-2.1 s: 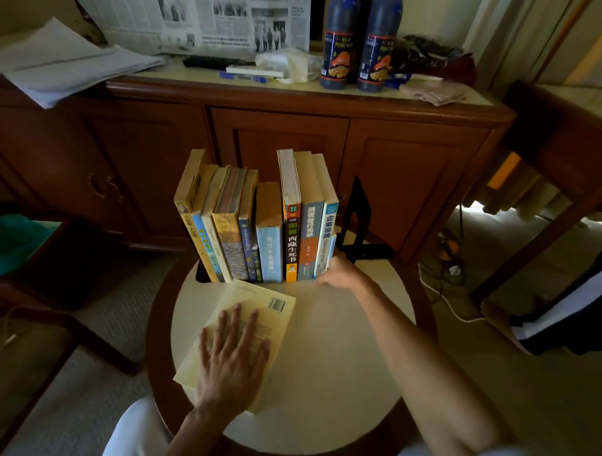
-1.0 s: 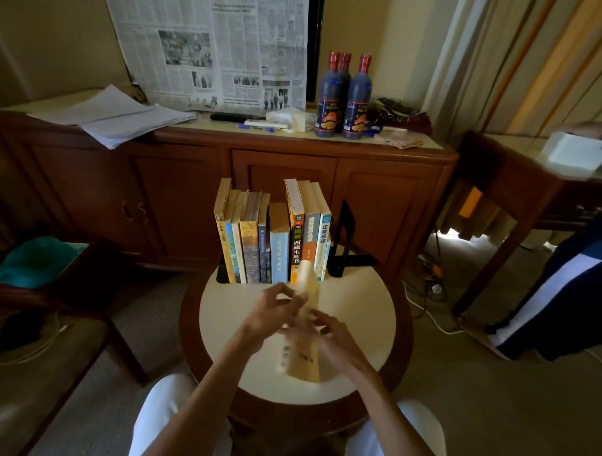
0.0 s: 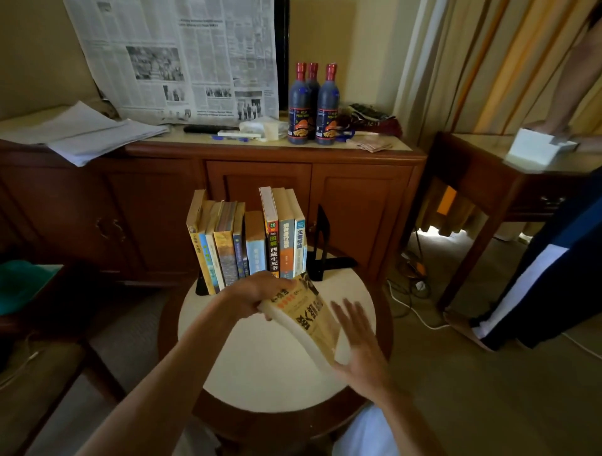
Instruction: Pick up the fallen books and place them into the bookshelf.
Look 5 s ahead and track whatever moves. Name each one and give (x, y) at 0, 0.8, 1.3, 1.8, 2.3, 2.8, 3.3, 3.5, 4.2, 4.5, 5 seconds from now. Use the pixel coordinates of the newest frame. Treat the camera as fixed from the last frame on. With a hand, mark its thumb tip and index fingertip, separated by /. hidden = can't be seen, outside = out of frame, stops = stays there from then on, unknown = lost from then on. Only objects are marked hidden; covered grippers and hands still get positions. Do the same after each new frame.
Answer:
pale yellow paperback book: (305, 318) (321, 249) (312, 249) (308, 249) (304, 243) (316, 238) (316, 233) (318, 237) (309, 241) stops
left hand: (296, 284)/(293, 295) (297, 196)/(287, 195) (301, 201)/(287, 192) (318, 193)/(298, 206) (316, 200)/(298, 211) (321, 202)/(304, 211) (322, 201)/(306, 211) (321, 201)/(305, 209) (314, 199)/(302, 206) stops
right hand: (323, 354)/(336, 302) (317, 263)/(325, 258) (296, 284)/(297, 257) (299, 288)/(300, 261) (290, 276)/(297, 250) (304, 258)/(305, 256) (310, 263)/(312, 255) (294, 268)/(304, 246) (301, 278)/(310, 274) (294, 284)/(306, 260) (289, 281)/(295, 257)

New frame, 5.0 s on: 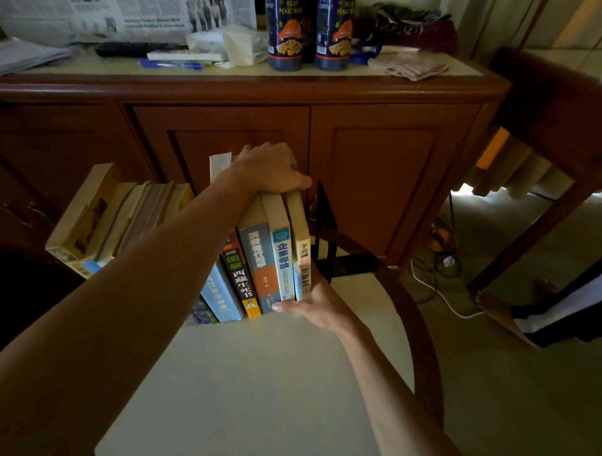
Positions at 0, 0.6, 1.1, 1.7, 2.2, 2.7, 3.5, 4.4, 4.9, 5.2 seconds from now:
left hand: (310, 173)/(293, 179) (309, 179)/(298, 181) (307, 178)/(296, 181) (314, 179)/(293, 172) (312, 170)/(282, 150) (304, 175)/(286, 158) (299, 178)/(289, 181) (25, 216)/(53, 205) (163, 200)/(176, 179) (170, 210)/(178, 179)
right hand: (274, 310)/(285, 265) (282, 311)/(286, 264) (285, 304)/(294, 274) (281, 303)/(294, 275) (281, 302)/(295, 277) (282, 303)/(295, 280) (285, 303)/(295, 283) (279, 373)/(279, 347) (159, 323)/(110, 307) (176, 321)/(119, 311)

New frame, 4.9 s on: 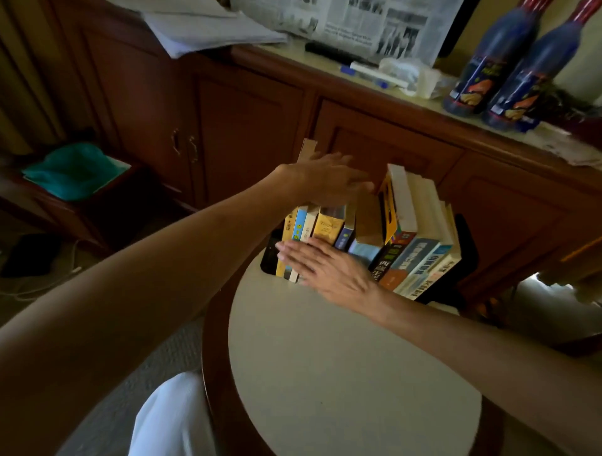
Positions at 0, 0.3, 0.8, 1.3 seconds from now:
left hand: (368, 187)/(366, 172) (361, 195)/(364, 173) (363, 195)/(364, 175) (468, 208)/(455, 172)
right hand: (301, 274)/(281, 247) (309, 278)/(282, 252) (311, 275)/(281, 254) (381, 300)/(365, 277)

